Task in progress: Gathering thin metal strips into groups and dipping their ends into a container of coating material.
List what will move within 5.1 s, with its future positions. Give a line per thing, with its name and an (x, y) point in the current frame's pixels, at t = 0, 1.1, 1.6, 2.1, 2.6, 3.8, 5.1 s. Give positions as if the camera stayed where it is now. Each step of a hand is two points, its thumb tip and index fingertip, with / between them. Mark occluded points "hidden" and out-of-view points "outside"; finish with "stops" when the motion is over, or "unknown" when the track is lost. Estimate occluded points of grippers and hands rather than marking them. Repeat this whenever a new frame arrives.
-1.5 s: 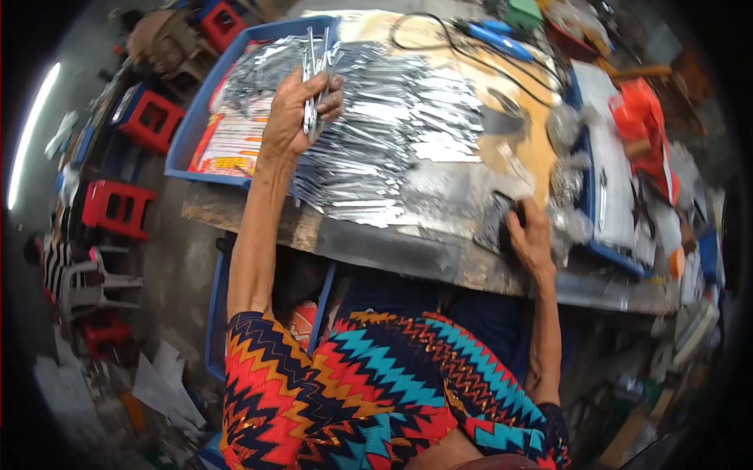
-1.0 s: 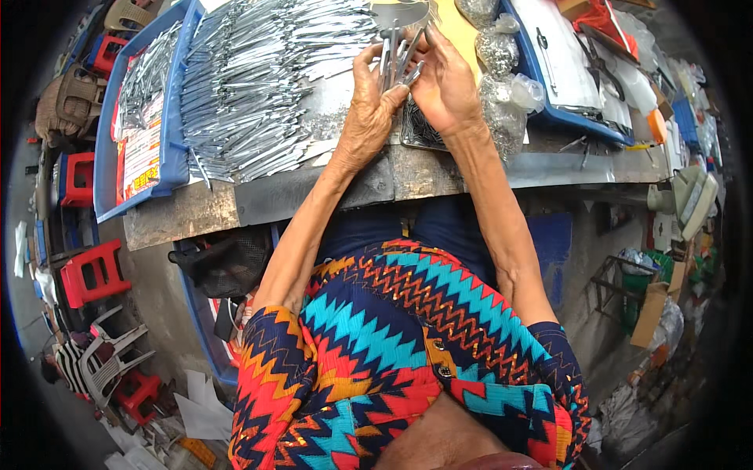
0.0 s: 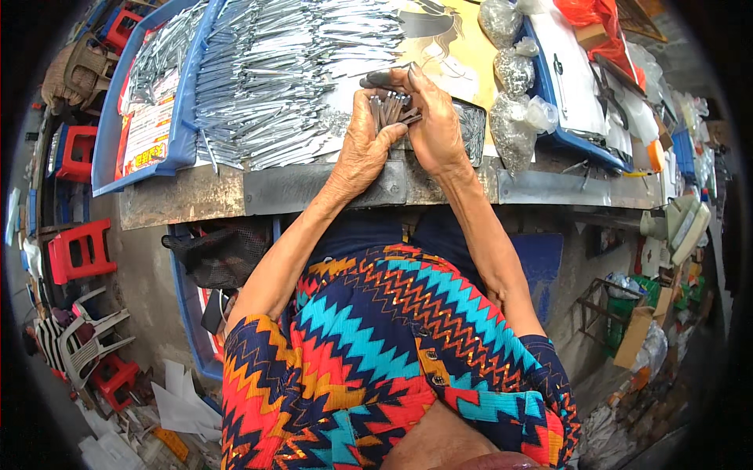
left hand: (407, 124)/(391, 92) (405, 125)/(403, 113) (409, 120)/(407, 113) (413, 122)/(409, 117) (412, 125)/(409, 116) (415, 124)/(410, 110) (419, 128)/(413, 123)
right hand: (420, 69)/(384, 73) (470, 123)/(468, 113) (461, 121)/(463, 116) (454, 120)/(458, 111) (456, 123)/(461, 115) (424, 139)/(432, 132) (443, 93)/(441, 99)

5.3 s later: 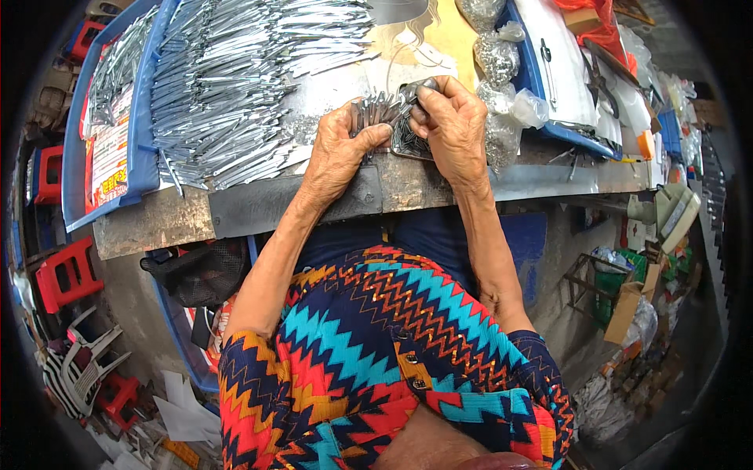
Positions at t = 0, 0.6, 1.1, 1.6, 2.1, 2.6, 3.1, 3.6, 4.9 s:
right hand: (421, 88)/(417, 95) (419, 91)/(415, 101) (421, 99)/(427, 100) (421, 102)/(420, 103) (425, 105)/(428, 101) (421, 106)/(427, 98) (437, 103)/(440, 103) (439, 78)/(428, 76) (409, 91)/(414, 89)

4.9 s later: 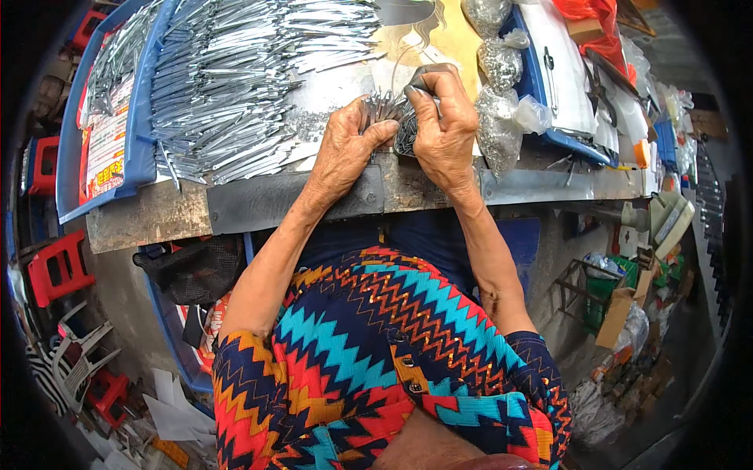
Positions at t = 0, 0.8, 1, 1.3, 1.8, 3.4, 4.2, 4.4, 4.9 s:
right hand: (415, 93)/(421, 90) (419, 95)/(423, 95) (414, 99)/(420, 95) (424, 87)/(420, 91) (426, 101)/(431, 96) (420, 78)/(411, 77) (408, 84)/(406, 88) stops

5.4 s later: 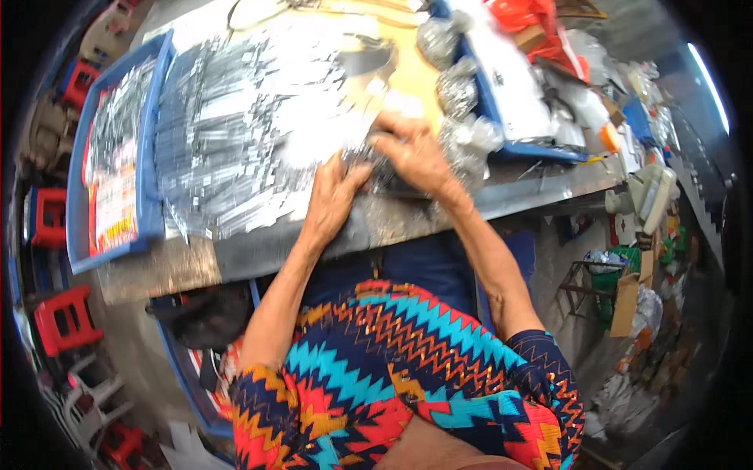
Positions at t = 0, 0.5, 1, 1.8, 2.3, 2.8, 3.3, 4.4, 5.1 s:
bundle of thin metal strips: (356, 162) (350, 161) (352, 157) (347, 161) (340, 164) (344, 165) (342, 159) (347, 161) (350, 158)
small bunch of flat silver strips: hidden hidden hidden hidden hidden hidden hidden (359, 76) (304, 52)
left hand: (369, 169)/(366, 170) (367, 169)/(360, 173) (367, 166)/(364, 168) (359, 168)/(359, 163) (355, 167)/(352, 163) (360, 170)/(352, 165) (357, 166)/(357, 162) stops
right hand: (374, 140)/(373, 134) (373, 140)/(375, 142) (373, 144)/(379, 143) (374, 147)/(377, 145) (369, 149)/(370, 149) (369, 149)/(372, 149) (361, 160)/(363, 147) (385, 69)/(380, 66) (322, 45)/(322, 48)

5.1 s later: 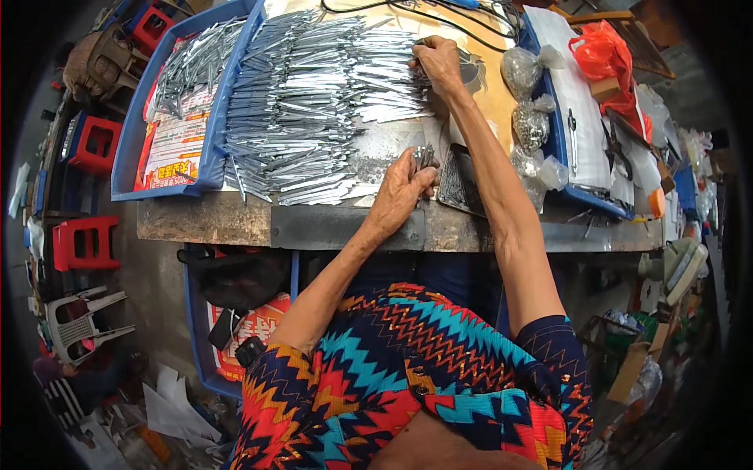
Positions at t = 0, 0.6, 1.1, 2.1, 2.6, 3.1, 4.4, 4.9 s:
bundle of thin metal strips: (424, 161) (415, 164) (416, 165) (421, 165) (416, 171) (405, 170) (404, 161) (419, 165)
left hand: (434, 169)/(432, 168) (429, 170)/(429, 164) (433, 176)/(431, 166) (436, 173)/(435, 168) (432, 180)/(431, 175) (421, 176)/(417, 172) (423, 172)/(417, 166) (431, 173)/(431, 171)
right hand: (414, 49)/(413, 52) (480, 138)/(476, 136) (461, 152)/(468, 151) (465, 168)/(466, 160) (470, 180)/(472, 175) (443, 180)/(450, 171) (429, 168)/(428, 166) (451, 159)/(449, 162)

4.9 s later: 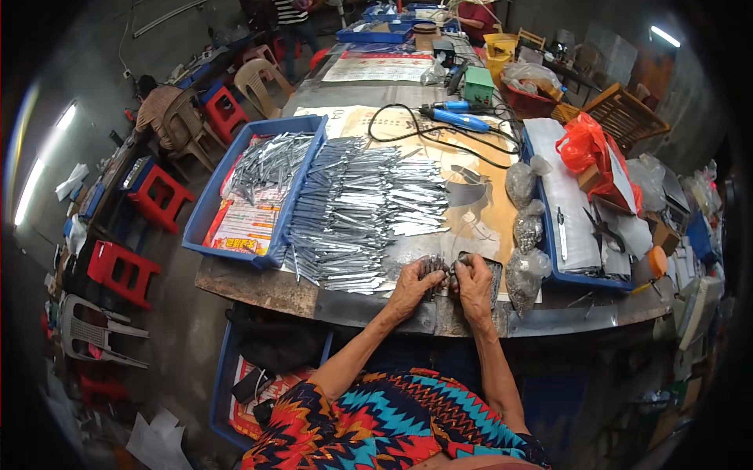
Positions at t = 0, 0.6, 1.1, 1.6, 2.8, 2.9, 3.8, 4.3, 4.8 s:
right hand: (457, 262)/(457, 265) (466, 261)/(465, 261) (478, 254)/(476, 257) (463, 254)/(460, 256) (451, 254)/(453, 251) (452, 255)/(456, 251) (448, 260)/(450, 252) (477, 260)/(479, 259) (464, 253)/(470, 255)

